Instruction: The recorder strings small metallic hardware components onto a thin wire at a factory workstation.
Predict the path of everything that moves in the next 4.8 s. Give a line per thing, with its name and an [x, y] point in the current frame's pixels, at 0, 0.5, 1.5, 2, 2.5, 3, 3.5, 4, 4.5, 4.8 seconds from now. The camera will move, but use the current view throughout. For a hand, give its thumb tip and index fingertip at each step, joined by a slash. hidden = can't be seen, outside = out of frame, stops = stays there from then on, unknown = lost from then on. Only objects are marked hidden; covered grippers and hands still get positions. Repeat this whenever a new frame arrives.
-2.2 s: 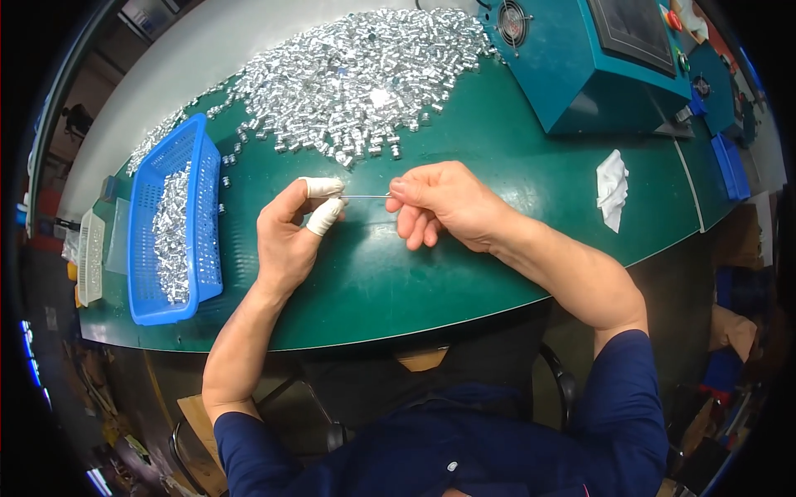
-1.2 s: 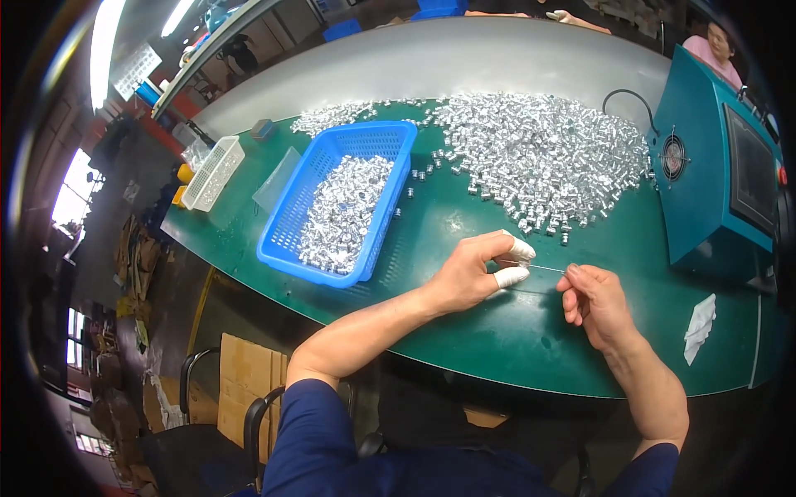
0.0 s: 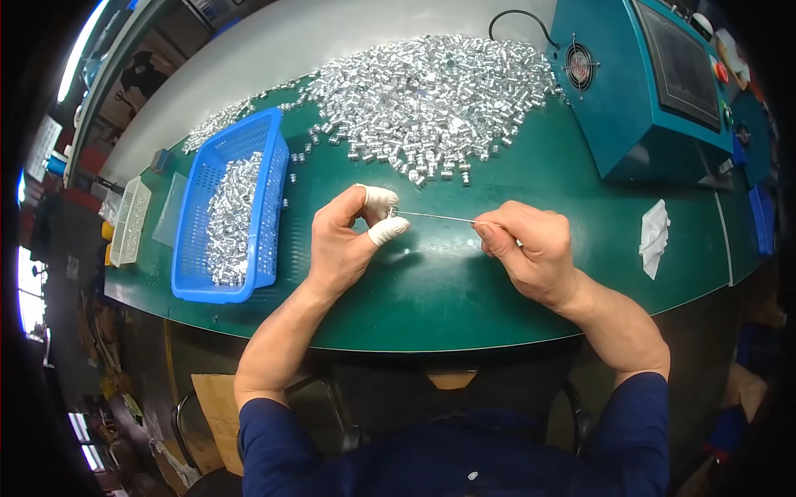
left hand: [406, 225]/[392, 203] [404, 223]/[390, 201] [413, 227]/[414, 218] [418, 222]/[415, 212] [416, 219]/[417, 210] unknown
right hand: [483, 226]/[479, 227] [479, 227]/[479, 228] [483, 211]/[475, 228] [473, 208]/[465, 211] [470, 220]/[468, 213] [473, 219]/[467, 206] [471, 227]/[470, 209] [470, 229]/[469, 214] [469, 222]/[469, 212] [466, 218]/[460, 223]

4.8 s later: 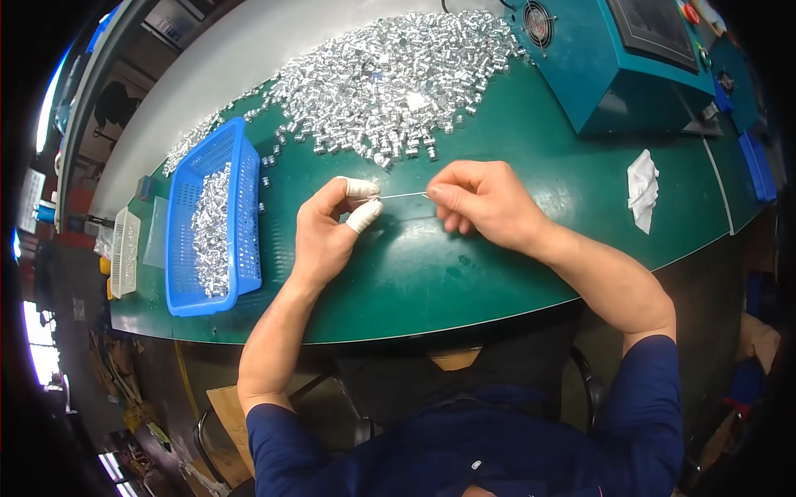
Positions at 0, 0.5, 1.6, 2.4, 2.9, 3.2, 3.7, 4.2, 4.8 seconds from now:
thin metal wire with bent end: [405, 195] [416, 193] [410, 191] [400, 177] [400, 192] [400, 192] [403, 187] [404, 200] [409, 197]
small silver metal component: [374, 198] [379, 195] [374, 196] [348, 187] [349, 192] [350, 192] [354, 186] [376, 200] [377, 198]
left hand: [378, 208]/[371, 196] [379, 206]/[375, 193] [377, 209]/[372, 197] [359, 199]/[348, 181] [363, 201]/[347, 185] [364, 204]/[349, 185] [358, 197]/[352, 172] [378, 208]/[373, 193] [381, 210]/[374, 197]
right hand: [434, 194]/[430, 200] [430, 201]/[428, 190] [430, 201]/[433, 189] [443, 183]/[440, 176] [442, 197]/[442, 195] [442, 200]/[442, 197] [447, 196]/[448, 195] [431, 200]/[421, 200] [431, 210]/[431, 196]

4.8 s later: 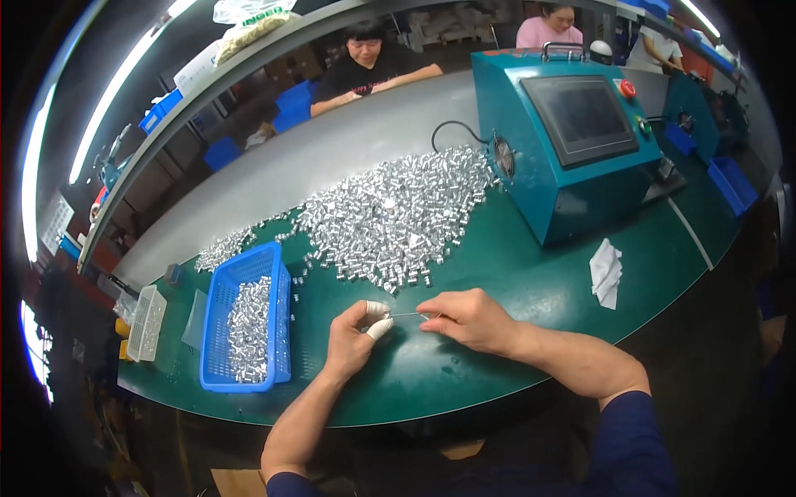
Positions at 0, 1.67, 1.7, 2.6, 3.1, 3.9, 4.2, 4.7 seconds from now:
thin metal wire with bent end: [409, 314] [411, 311] [411, 312] [407, 318] [405, 311] [400, 298] [401, 302] [398, 308]
left hand: [390, 324]/[385, 315] [392, 319]/[385, 311] [392, 320]/[386, 311] [384, 327]/[380, 317] [338, 294]/[334, 287] [356, 306]/[353, 294] [340, 297]/[351, 294] [354, 306]/[357, 301]
right hand: [425, 323]/[426, 313] [425, 309]/[430, 325] [425, 309]/[430, 325] [425, 320]/[429, 315] [437, 289]/[446, 289] [430, 299]/[431, 303] [431, 304]/[427, 300] [426, 315]/[423, 310]

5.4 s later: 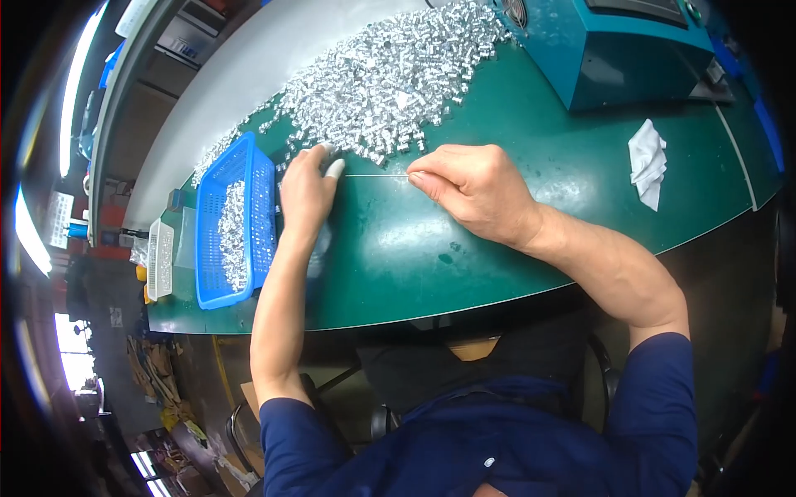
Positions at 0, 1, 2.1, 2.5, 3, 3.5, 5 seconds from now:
thin metal wire with bent end: [379, 175] [390, 182] [393, 190] [405, 190] [396, 194] [408, 189] [394, 193]
small silver metal component: hidden [361, 193] [367, 202] [378, 208] [373, 202] [388, 205] [368, 197]
left hand: [334, 165]/[325, 152] [363, 205]/[356, 180] [367, 214]/[361, 196] [376, 219]/[373, 202] [372, 210]/[371, 190] [381, 216]/[381, 201] [370, 205]/[368, 188]
right hand: [418, 180]/[415, 176] [428, 181]/[424, 180] [429, 191]/[426, 190] [430, 184]/[434, 185] [425, 192]/[426, 187] [427, 169]/[427, 187] [425, 202]/[426, 193]

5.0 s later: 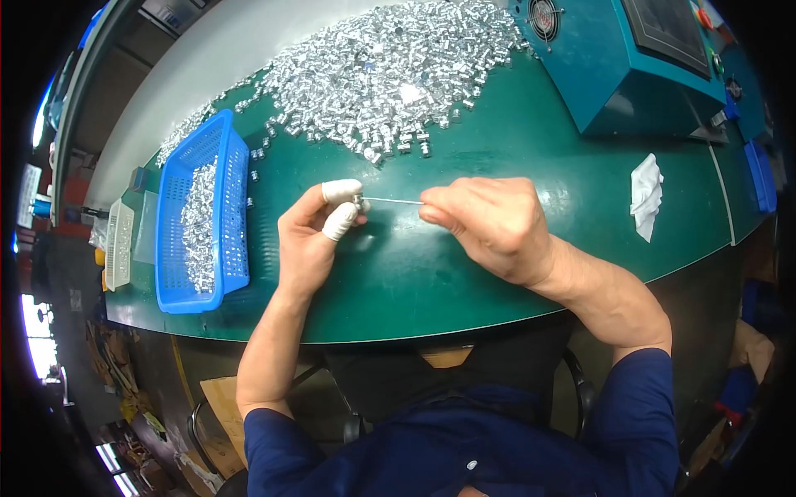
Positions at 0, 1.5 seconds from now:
small silver metal component: [358, 200] [375, 220]
left hand: [360, 209]/[357, 188] [370, 226]/[371, 216]
right hand: [431, 214]/[436, 206] [444, 192]/[437, 187]

